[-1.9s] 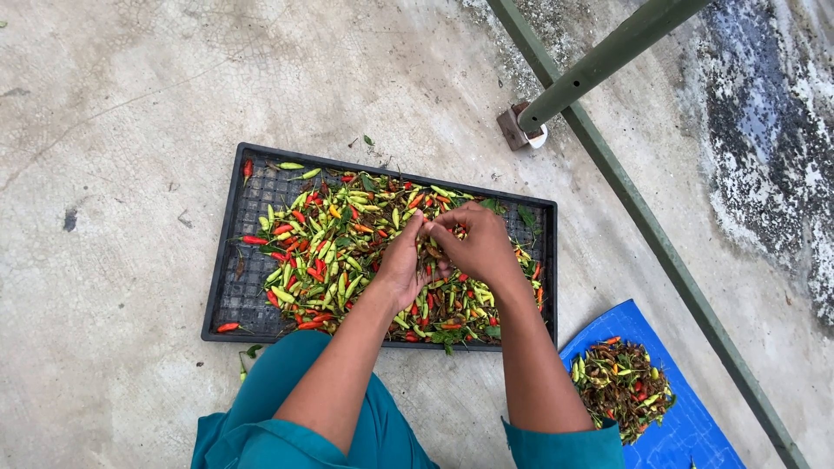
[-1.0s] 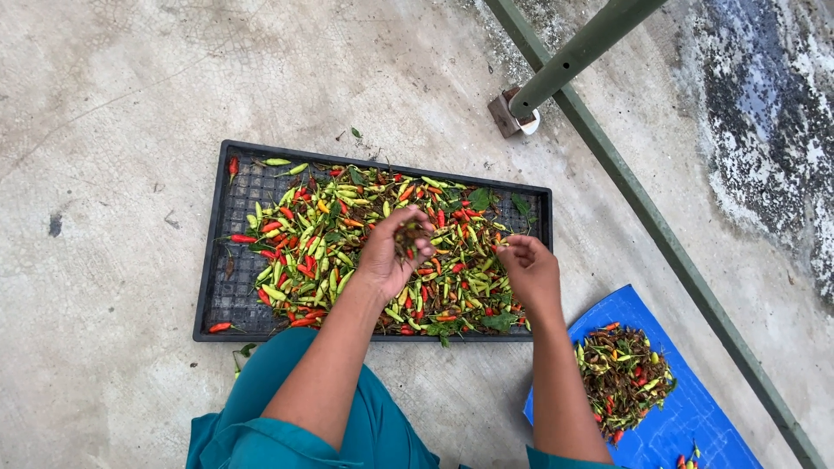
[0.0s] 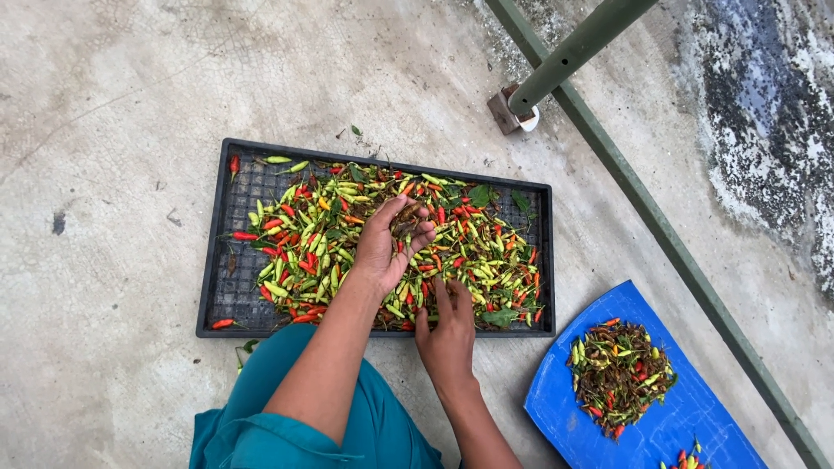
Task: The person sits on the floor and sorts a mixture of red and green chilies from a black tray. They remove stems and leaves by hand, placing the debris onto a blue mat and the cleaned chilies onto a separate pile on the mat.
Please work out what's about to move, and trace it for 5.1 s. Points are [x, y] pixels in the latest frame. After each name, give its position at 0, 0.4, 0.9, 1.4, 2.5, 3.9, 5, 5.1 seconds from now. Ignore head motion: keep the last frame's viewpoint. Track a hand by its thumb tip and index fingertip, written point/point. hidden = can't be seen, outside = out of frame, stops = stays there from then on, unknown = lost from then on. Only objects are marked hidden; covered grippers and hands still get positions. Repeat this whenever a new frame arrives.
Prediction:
handful of dried chilies and stems: [407, 223] [407, 222] [408, 223] [419, 229] [426, 225] [427, 231] [431, 246] [427, 245]
red chili: hidden hidden [453, 275] [503, 259] [411, 246] [416, 220] [432, 218] [447, 208]
left hand: [405, 197]/[413, 203] [404, 196]/[412, 202] [407, 199]/[413, 205] [416, 206]/[422, 215] [408, 202]/[432, 210] [407, 204]/[441, 202] [419, 207]/[451, 227] [415, 206]/[447, 223]
right hand: [427, 309]/[438, 277] [433, 302]/[426, 286] [459, 292]/[456, 271] [485, 270]/[490, 247] [434, 254]/[419, 247] [443, 244]/[443, 242] [451, 208]/[449, 206] [466, 206]/[465, 203]

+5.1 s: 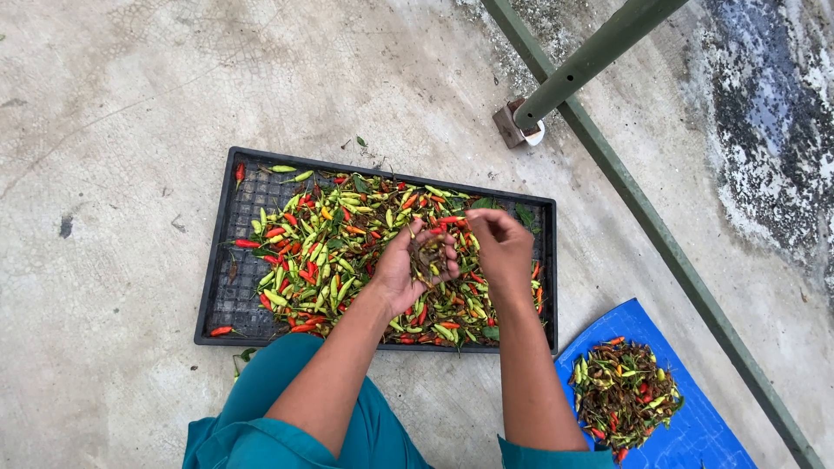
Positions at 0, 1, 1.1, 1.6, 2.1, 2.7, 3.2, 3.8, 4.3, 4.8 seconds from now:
handful of dried chilies and stems: [429, 257] [382, 226] [383, 225] [385, 226] [383, 224] [387, 227] stops
left hand: [418, 217]/[449, 235] [365, 197]/[385, 198] [365, 197]/[385, 198] [366, 196]/[387, 199] [366, 197]/[387, 199] [370, 198]/[392, 202] stops
right hand: [468, 219]/[467, 216] [413, 328]/[406, 315] [415, 329]/[413, 319] [388, 332]/[385, 306] [424, 312]/[419, 297] [481, 287]/[471, 257] [453, 295]/[450, 291] [423, 314]/[439, 287] [445, 300]/[441, 291] [431, 337]/[429, 328]

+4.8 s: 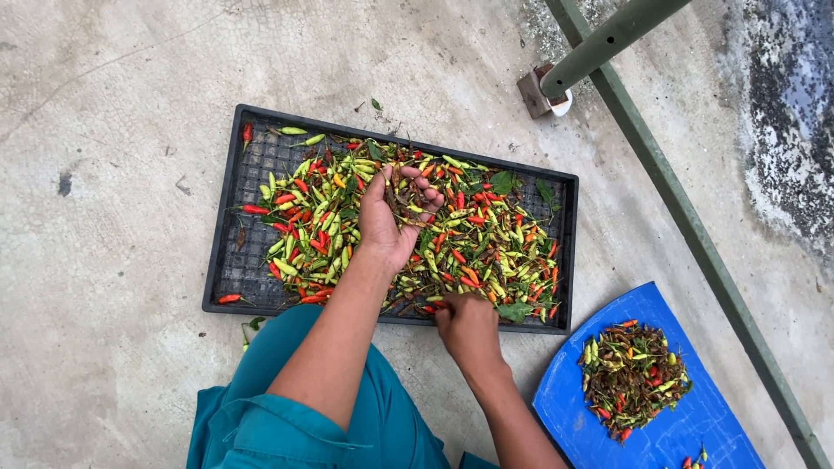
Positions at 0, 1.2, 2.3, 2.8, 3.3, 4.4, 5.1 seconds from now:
handful of dried chilies and stems: [408, 198] [411, 199] [461, 247] [559, 300] [685, 398] hidden hidden
left hand: [389, 166]/[412, 174] [391, 167]/[415, 176] [443, 204]/[466, 218] [550, 275]/[557, 275] [699, 378]/[687, 362] [421, 229]/[431, 237] [389, 184]/[420, 199]
right hand: [442, 314]/[440, 305] [404, 305]/[426, 282] [490, 261]/[497, 247] [586, 297]/[572, 286] [704, 391]/[686, 378] [558, 351]/[551, 331] [455, 234]/[496, 232]

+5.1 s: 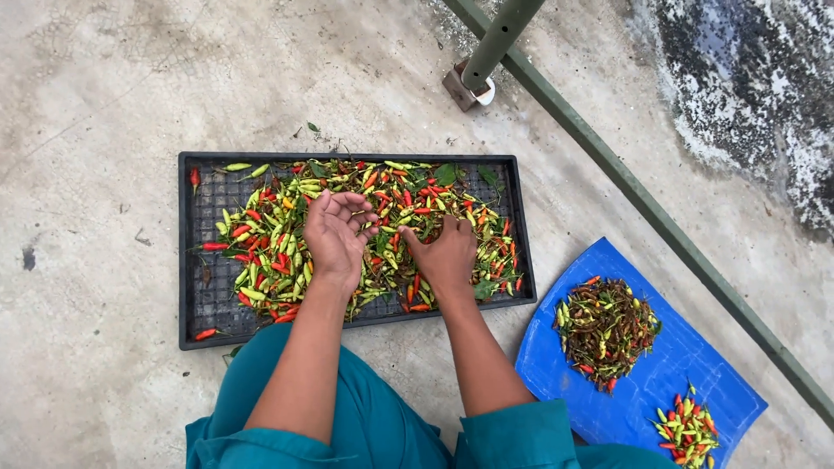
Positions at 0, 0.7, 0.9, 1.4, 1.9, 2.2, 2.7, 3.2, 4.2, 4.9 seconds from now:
small dark green leaf: hidden hidden [455, 243] [386, 248] [368, 238] [368, 238] [369, 237] [369, 236] [369, 236] [374, 241]
left hand: [324, 190]/[359, 199] [335, 193]/[363, 203] [376, 204]/[400, 214] [370, 201]/[392, 207] [344, 196]/[364, 204] [342, 195]/[365, 202] [341, 193]/[364, 201] [338, 193]/[364, 200] [342, 193]/[367, 202] [353, 199]/[374, 205]
right hand: [404, 226]/[445, 217] [460, 239]/[468, 232] [459, 231]/[457, 225] [457, 221]/[440, 204] [389, 283]/[394, 261] [400, 289]/[402, 270] [399, 298]/[412, 290] [428, 277]/[436, 262] [391, 291]/[393, 281] [416, 262]/[416, 262]

